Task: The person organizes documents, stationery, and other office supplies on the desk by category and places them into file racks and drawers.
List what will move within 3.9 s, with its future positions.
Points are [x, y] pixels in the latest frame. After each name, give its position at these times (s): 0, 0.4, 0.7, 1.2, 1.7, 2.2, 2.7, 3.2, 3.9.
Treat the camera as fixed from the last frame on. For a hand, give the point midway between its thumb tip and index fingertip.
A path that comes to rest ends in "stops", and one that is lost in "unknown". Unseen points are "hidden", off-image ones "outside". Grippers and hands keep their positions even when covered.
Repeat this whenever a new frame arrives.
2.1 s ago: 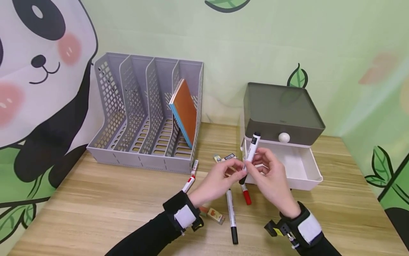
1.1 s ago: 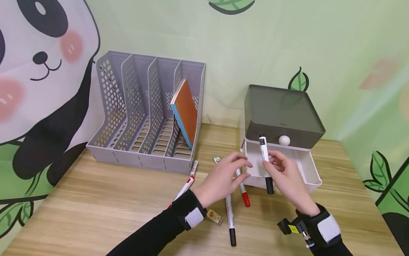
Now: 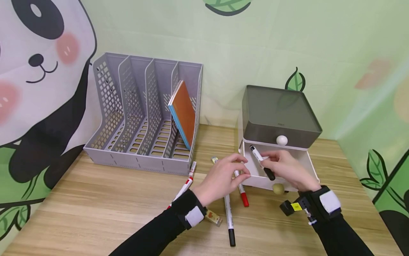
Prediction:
white marker with black cap: [262, 163] [256, 160] [248, 157] stops
left hand: [244, 172] [244, 172] [244, 172] [244, 172] [234, 168] [222, 175] [216, 187] [214, 195] [213, 198]
right hand: [252, 156] [247, 155] [246, 154] [244, 155] [249, 155] [246, 172] [233, 192] [226, 205] [227, 209]

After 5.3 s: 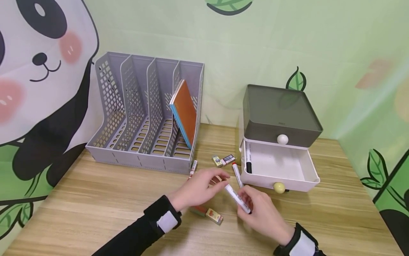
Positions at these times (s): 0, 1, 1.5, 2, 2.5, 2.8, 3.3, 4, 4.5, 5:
white marker with black cap: [240, 201] [238, 189] [237, 186] [264, 170] [268, 165] [265, 160] [256, 157] [258, 152] stops
left hand: [225, 177] [229, 171] [229, 161] [240, 162] [246, 170] [245, 170] [244, 170] [241, 167] [225, 167] [214, 173]
right hand: [233, 196] [233, 186] [232, 181] [254, 163] [256, 158] [256, 156] [252, 154] [254, 152] [256, 161] [245, 190]

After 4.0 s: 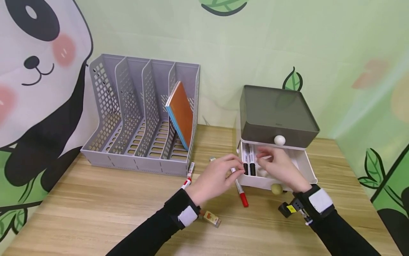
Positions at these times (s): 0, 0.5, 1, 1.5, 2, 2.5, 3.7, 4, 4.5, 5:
white marker with red cap: [185, 186] hidden hidden hidden [178, 197] [180, 203] [231, 182] [237, 184] [245, 173] [248, 165]
left hand: [238, 168] [222, 168] [211, 174] [195, 176] [181, 189] [177, 198] [227, 181] [233, 182] [235, 186] [241, 180]
right hand: [251, 153] [253, 163] [243, 192] [237, 197] [232, 197] [231, 198] [231, 168] [233, 166] [243, 157] [243, 158]

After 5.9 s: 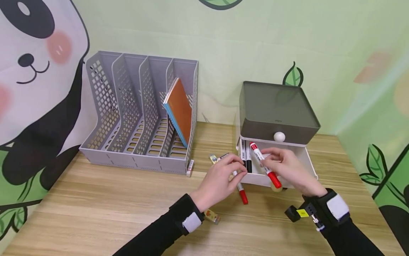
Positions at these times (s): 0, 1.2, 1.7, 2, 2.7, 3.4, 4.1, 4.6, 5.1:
white marker with red cap: [265, 165] [252, 157] stops
white marker with red cap: [240, 187] [240, 187] [240, 187] [240, 187] [240, 187] [235, 181] [233, 201] stops
left hand: [241, 169] [241, 170] [233, 163] [222, 165] [216, 178] [216, 181] [214, 189] [215, 193] [216, 186]
right hand: [254, 155] [249, 152] [254, 150] [251, 163] [236, 192] [238, 195] [246, 205] [238, 199] [235, 190]

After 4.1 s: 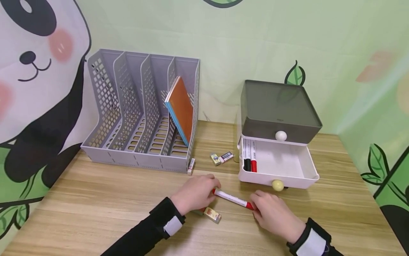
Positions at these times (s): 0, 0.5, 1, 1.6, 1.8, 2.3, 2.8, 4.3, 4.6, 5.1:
white marker with red cap: [235, 200] [235, 200] [234, 200] [243, 202] [244, 200] [253, 187] [271, 171] [256, 151] stops
left hand: [215, 188] [216, 192] [217, 185] [224, 181] [227, 179] [230, 164] [243, 166] [242, 170] stops
right hand: [247, 203] [239, 197] [236, 189] [229, 189] [229, 188] [240, 175] [257, 159] [254, 153] [257, 150] [264, 172]

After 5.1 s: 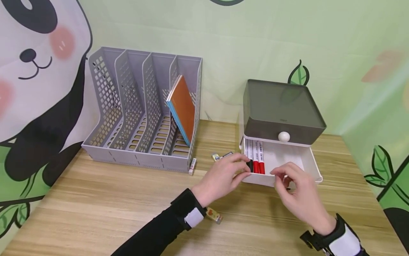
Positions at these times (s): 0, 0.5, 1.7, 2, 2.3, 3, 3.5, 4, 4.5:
white marker with black cap: hidden [265, 182] [266, 183] [263, 192] [250, 197] [227, 195] [231, 197] [229, 201] [233, 194]
pair of white markers with blue caps: hidden hidden [261, 177] [258, 183] [248, 187] [227, 184] [233, 187] [231, 185] [231, 184]
left hand: [244, 170] [244, 164] [226, 172] [223, 175] [217, 177] [205, 178] [215, 181] [212, 188] [217, 181]
right hand: [267, 173] [254, 190] [255, 177] [253, 181] [243, 186] [222, 182] [229, 182] stops

